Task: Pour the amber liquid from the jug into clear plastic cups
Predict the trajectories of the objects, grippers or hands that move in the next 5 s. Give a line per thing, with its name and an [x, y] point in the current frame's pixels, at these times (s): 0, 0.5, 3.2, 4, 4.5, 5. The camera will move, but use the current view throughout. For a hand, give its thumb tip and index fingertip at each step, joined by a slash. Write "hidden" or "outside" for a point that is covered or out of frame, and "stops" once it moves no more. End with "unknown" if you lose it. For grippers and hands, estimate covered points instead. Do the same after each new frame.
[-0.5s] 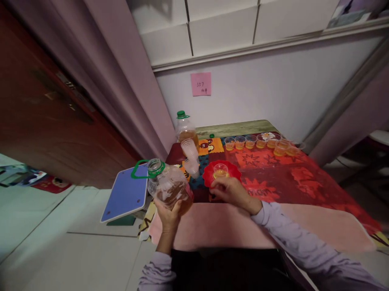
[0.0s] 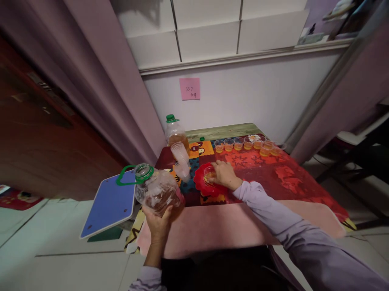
clear plastic cup: [210, 174] [212, 168] [255, 151] stops
clear plastic cup: hidden hidden [183, 170] [213, 174] stops
right hand: [208, 179]/[212, 167] [209, 170]/[215, 163] [184, 169]/[183, 169] [217, 176]/[213, 173] [211, 178]/[213, 163] [198, 182]/[204, 164]

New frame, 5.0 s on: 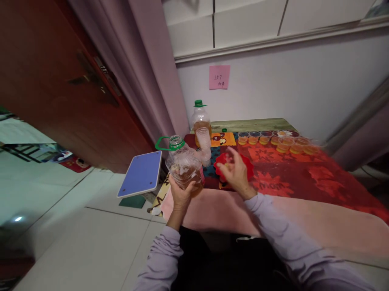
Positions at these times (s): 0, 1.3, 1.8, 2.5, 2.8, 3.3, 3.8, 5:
open clear jug with green handle: [185, 167] [199, 168] [201, 168] [204, 166] [205, 166] [205, 165] stops
left hand: [195, 181]/[176, 170] [200, 186]/[186, 164] [201, 184]/[191, 163] [201, 178]/[191, 160] [202, 178]/[192, 160] [203, 177]/[193, 159] stops
right hand: [219, 164]/[227, 148] [198, 184]/[193, 175] [199, 183]/[193, 177] [203, 180]/[195, 176] [203, 180]/[194, 176] [203, 179]/[195, 175] stops

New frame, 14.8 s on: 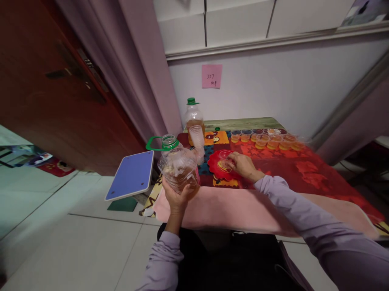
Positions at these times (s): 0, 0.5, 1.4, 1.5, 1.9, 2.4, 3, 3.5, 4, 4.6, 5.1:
open clear jug with green handle: [179, 167] [177, 167] [187, 164] [188, 165] [191, 170] [192, 169] [195, 167] [196, 165] [197, 164] stops
left hand: [189, 184]/[167, 172] [188, 184]/[166, 174] [191, 181]/[170, 165] [192, 183]/[171, 166] [192, 188]/[174, 166] [193, 187]/[179, 162] [192, 183]/[181, 160] [193, 181]/[183, 161] [192, 180]/[183, 159] [194, 177]/[185, 157] [194, 176]/[185, 156]
right hand: [228, 162]/[227, 159] [195, 173]/[195, 163] [191, 181]/[190, 169] [192, 184]/[187, 171] [191, 188]/[184, 177] [192, 186]/[186, 179] [194, 183]/[187, 178] [195, 181]/[188, 176] [196, 180]/[188, 176] stops

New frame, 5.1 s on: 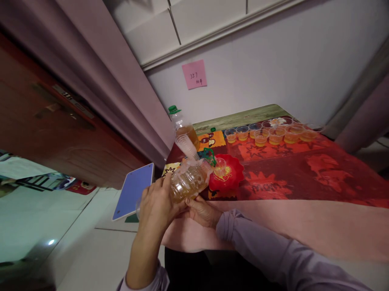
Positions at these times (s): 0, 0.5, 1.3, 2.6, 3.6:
right hand: [184, 201]/[179, 194] [184, 201]/[179, 194] [184, 200]/[179, 195] [184, 201]/[179, 195] [181, 202]/[182, 185]

